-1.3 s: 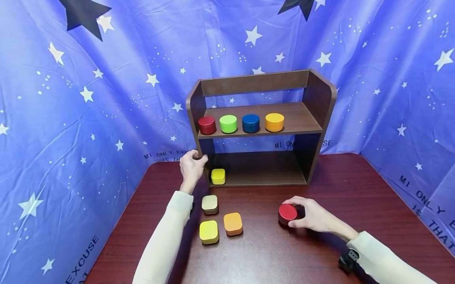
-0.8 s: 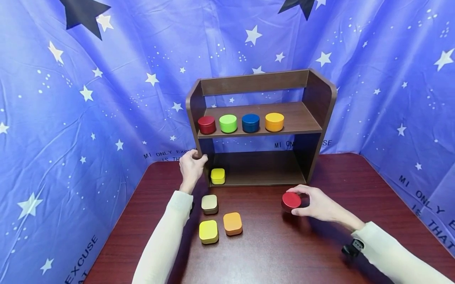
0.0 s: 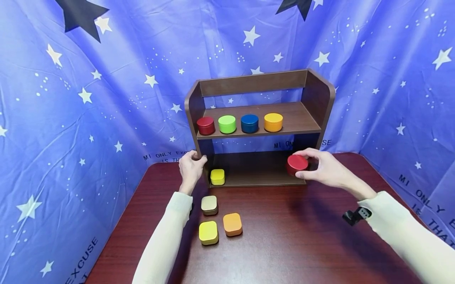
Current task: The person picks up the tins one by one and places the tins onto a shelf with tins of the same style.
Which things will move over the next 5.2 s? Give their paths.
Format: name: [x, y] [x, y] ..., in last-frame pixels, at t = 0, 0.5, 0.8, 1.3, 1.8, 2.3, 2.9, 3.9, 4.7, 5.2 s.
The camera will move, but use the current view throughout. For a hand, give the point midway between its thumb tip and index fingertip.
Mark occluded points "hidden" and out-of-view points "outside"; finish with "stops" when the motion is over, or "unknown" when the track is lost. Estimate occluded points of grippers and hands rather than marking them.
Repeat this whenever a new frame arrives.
red round tin: [297, 165] [303, 142] [304, 135] [300, 128] [298, 122] stops
right hand: [298, 166] [304, 143] [304, 136] [301, 128] [300, 121] [300, 119] [301, 120] [305, 134] [278, 164] [264, 179]

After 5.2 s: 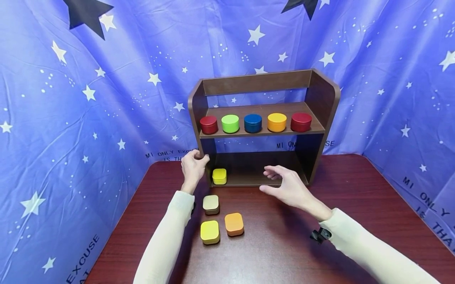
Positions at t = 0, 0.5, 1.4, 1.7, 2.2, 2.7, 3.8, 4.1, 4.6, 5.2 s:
orange square tin: [234, 224] [234, 224] [234, 224] [234, 224] [234, 224] [234, 223] [238, 202] [238, 190] [239, 180] [239, 176]
right hand: [266, 180] [253, 200] [243, 218] [240, 222] [237, 226] [238, 226] [241, 204] [242, 192] [242, 181] [243, 176]

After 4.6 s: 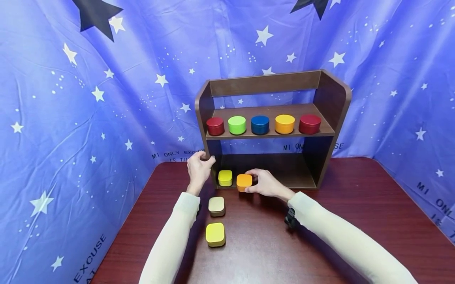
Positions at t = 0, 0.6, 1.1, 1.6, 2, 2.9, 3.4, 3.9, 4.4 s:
right hand: [248, 184] [249, 179] [251, 178] [251, 178] [251, 177] [249, 178] [239, 187] [232, 196] [227, 201]

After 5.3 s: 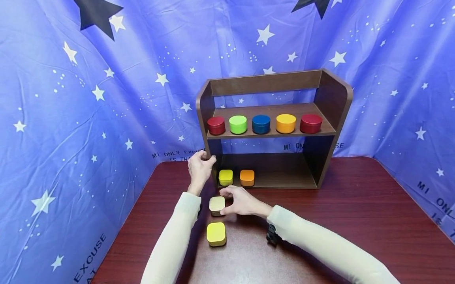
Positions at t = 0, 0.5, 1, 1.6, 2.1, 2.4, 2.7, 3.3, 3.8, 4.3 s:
pale gold square tin: [217, 206] [217, 206] [217, 206] [217, 206] [218, 205] [222, 204] [226, 202] [237, 196] [249, 189] [260, 183]
right hand: [223, 204] [222, 205] [220, 207] [220, 207] [222, 207] [225, 205] [230, 202] [239, 197] [252, 190] [263, 184]

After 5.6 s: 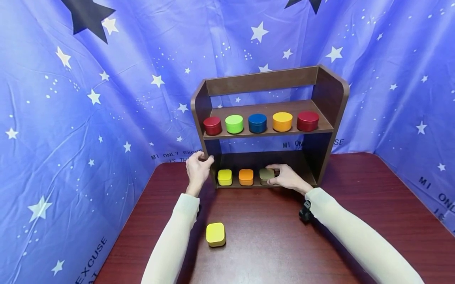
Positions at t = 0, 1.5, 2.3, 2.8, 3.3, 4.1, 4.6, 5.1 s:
right hand: [270, 176] [275, 172] [258, 189] [245, 204] [233, 218] [223, 231] [222, 234] [220, 234]

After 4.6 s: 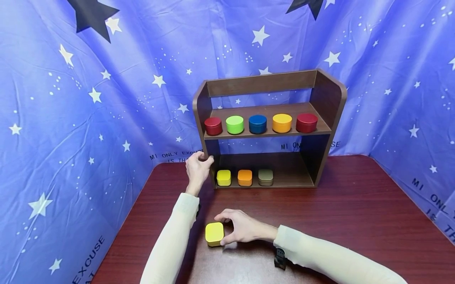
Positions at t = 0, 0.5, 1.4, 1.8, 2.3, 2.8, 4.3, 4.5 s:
yellow square tin: [215, 234] [214, 234] [214, 234] [215, 233] [216, 232] [224, 227] [262, 199] [267, 197]

